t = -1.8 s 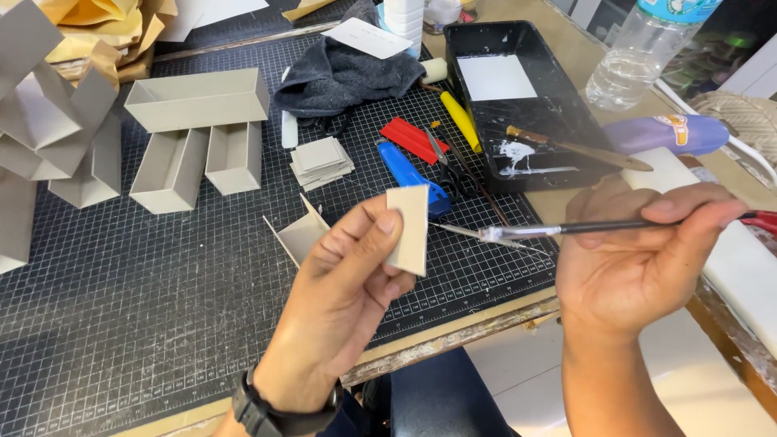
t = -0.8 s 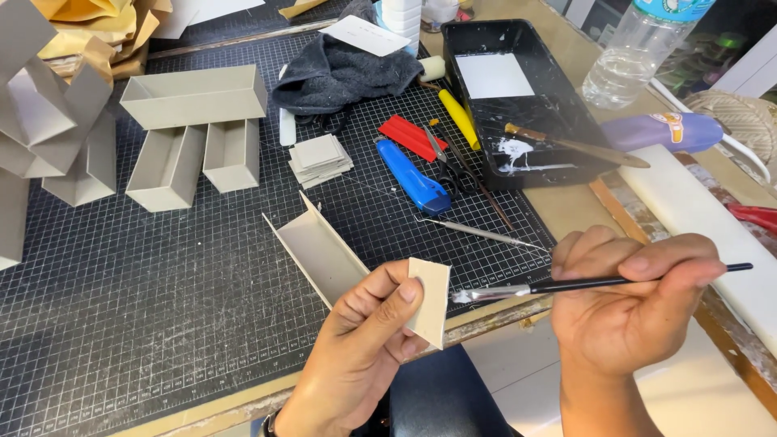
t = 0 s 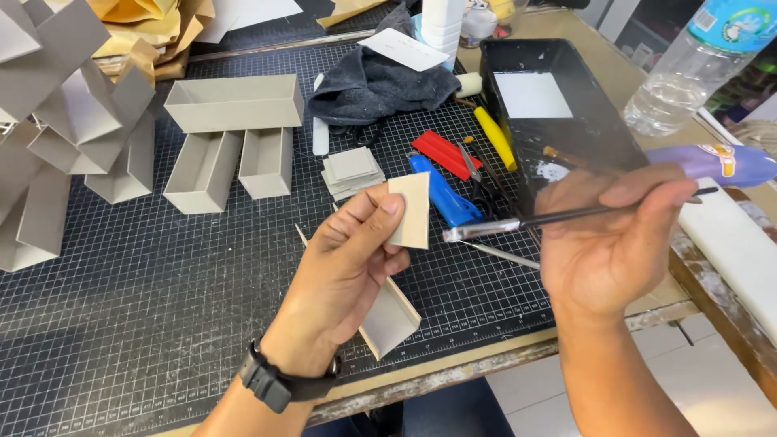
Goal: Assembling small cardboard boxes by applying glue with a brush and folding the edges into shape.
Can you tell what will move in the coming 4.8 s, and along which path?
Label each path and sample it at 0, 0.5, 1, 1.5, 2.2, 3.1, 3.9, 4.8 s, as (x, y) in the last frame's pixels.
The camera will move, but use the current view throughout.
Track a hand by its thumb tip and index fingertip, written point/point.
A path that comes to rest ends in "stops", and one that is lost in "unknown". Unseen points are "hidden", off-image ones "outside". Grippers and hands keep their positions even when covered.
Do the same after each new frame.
thin black-handled glue brush: (580, 214) (579, 232) (589, 218) (600, 238) (613, 331) (601, 365) (667, 199) (597, 201)
small square cardboard end piece: (410, 210) (417, 226) (424, 238) (434, 273) (427, 281) (428, 286) (400, 279) (400, 325)
left hand: (397, 203)/(415, 199) (402, 219)/(406, 228) (410, 229)/(417, 235) (419, 262)/(425, 267) (412, 280)/(406, 288) (415, 287)/(406, 305) (384, 281)/(379, 289) (424, 329)/(413, 225)
right hand: (687, 188)/(615, 199) (679, 210)/(614, 213) (679, 204)/(616, 202) (706, 243)/(645, 234) (735, 355)/(645, 323) (717, 433)/(624, 366) (710, 211)/(700, 210) (425, 335)/(414, 294)

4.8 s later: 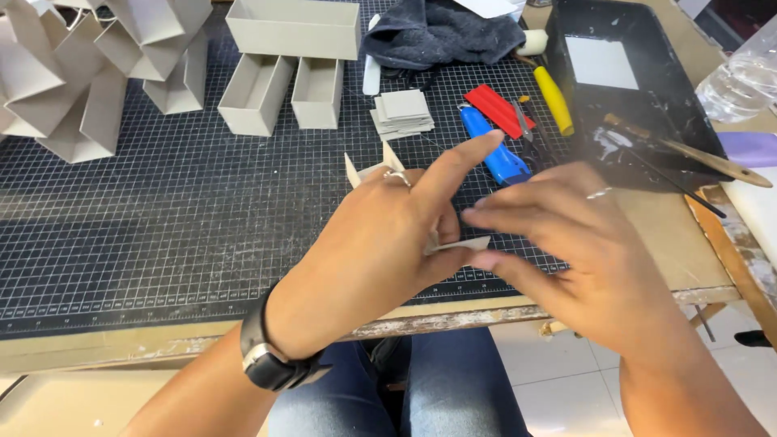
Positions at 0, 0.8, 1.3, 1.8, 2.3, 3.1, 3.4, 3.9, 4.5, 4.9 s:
small square cardboard end piece: (459, 245) (451, 249) (452, 249) (413, 254) (395, 269) stops
open-ended U-shaped cardboard box body: (386, 182) (386, 182) (402, 222) (391, 223) stops
left hand: (478, 256)/(492, 144) (447, 253)/(464, 151) (395, 218)/(430, 215) (380, 211)/(416, 215) (375, 209)/(414, 213) (378, 208)/(415, 214) stops
right hand: (483, 258)/(478, 216) (459, 263)/(455, 243) (479, 243)/(468, 235) (437, 245)/(433, 242) (415, 259)/(409, 254) (414, 261)/(405, 261) (413, 261)/(405, 259) (411, 263)/(405, 258) stops

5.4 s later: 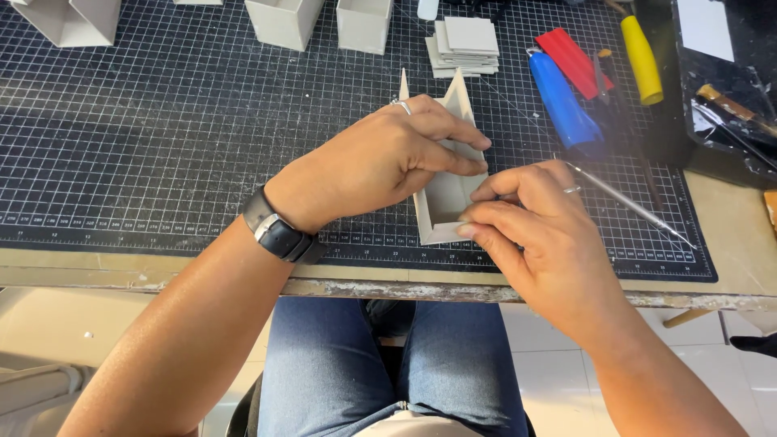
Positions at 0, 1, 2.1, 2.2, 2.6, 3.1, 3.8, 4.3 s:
left hand: (438, 157)/(482, 174) (437, 159)/(484, 174) (439, 159)/(484, 172) (439, 159)/(485, 172) (436, 158)/(484, 171) (431, 203)/(468, 195) (425, 225)/(449, 218) (427, 224)/(448, 224)

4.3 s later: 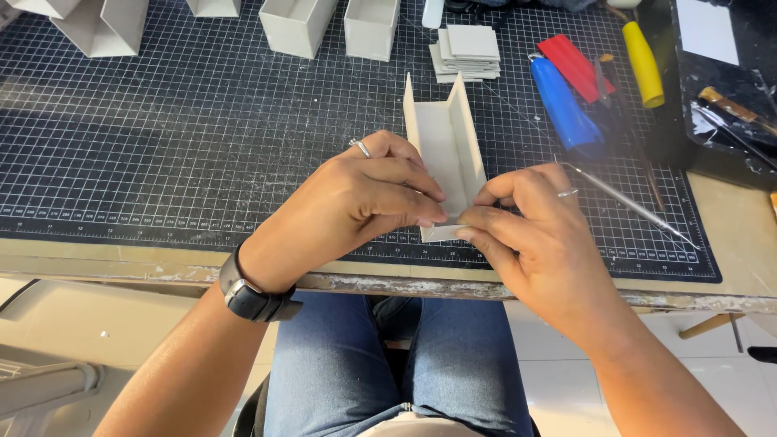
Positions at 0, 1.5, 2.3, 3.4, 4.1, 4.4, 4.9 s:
small square cardboard end piece: (447, 232) (469, 229) (469, 228) (468, 230) (460, 232) stops
left hand: (425, 218)/(446, 218) (451, 234)/(469, 228) (450, 233)/(470, 228) (451, 232)/(474, 230) (425, 231)/(466, 228) (427, 230)/(464, 226) (436, 241)/(463, 226)
right hand: (461, 227)/(459, 217) (492, 244)/(500, 217) (490, 242)/(494, 225) (491, 244)/(488, 232) stops

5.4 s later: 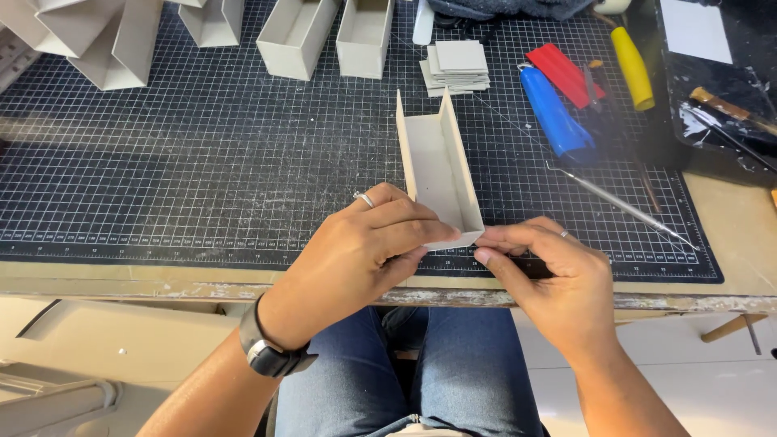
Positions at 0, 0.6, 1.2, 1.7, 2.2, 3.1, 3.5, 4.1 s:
small square cardboard end piece: (452, 242) (438, 244) stops
open-ended U-shaped cardboard box body: (438, 174) (428, 176) (423, 173) stops
left hand: (428, 243)/(455, 238) (408, 238)/(429, 200) (414, 242)/(433, 222) (422, 245)/(431, 228) (420, 243)/(431, 225) (414, 248)/(433, 221) stops
right hand: (479, 252)/(483, 234) (430, 245)/(437, 233) (433, 245)/(435, 235) (430, 242)/(433, 238) (430, 242)/(433, 236) stops

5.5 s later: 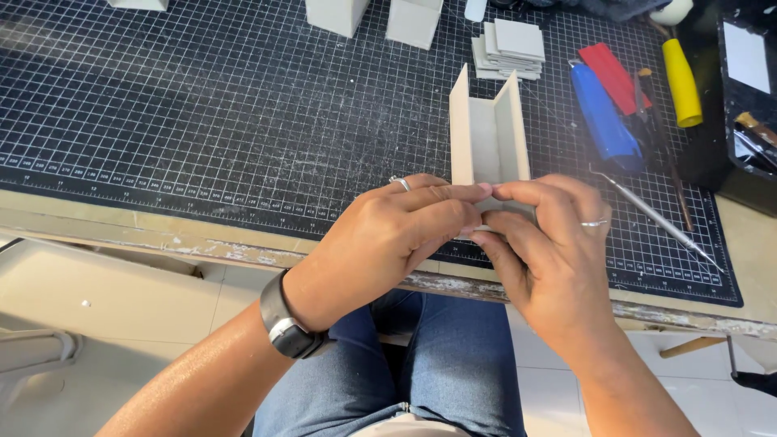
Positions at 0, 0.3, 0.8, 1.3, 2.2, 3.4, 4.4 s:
small square cardboard end piece: (486, 228) (487, 228) (503, 229) stops
open-ended U-shaped cardboard box body: (489, 153) (491, 152) (502, 154) (501, 155) (501, 155) (498, 157) (507, 160)
left hand: (458, 223)/(474, 225) (457, 224)/(478, 225) (466, 223)/(479, 217) (528, 232)/(528, 222) (511, 240)/(533, 228) (519, 228)/(546, 193) (467, 218)/(480, 208)
right hand: (477, 232)/(482, 219) (477, 229)/(483, 220) (511, 248)/(540, 195) (534, 241)/(545, 220) (533, 247)/(538, 228) (526, 250)/(533, 229) (534, 247)/(543, 231)

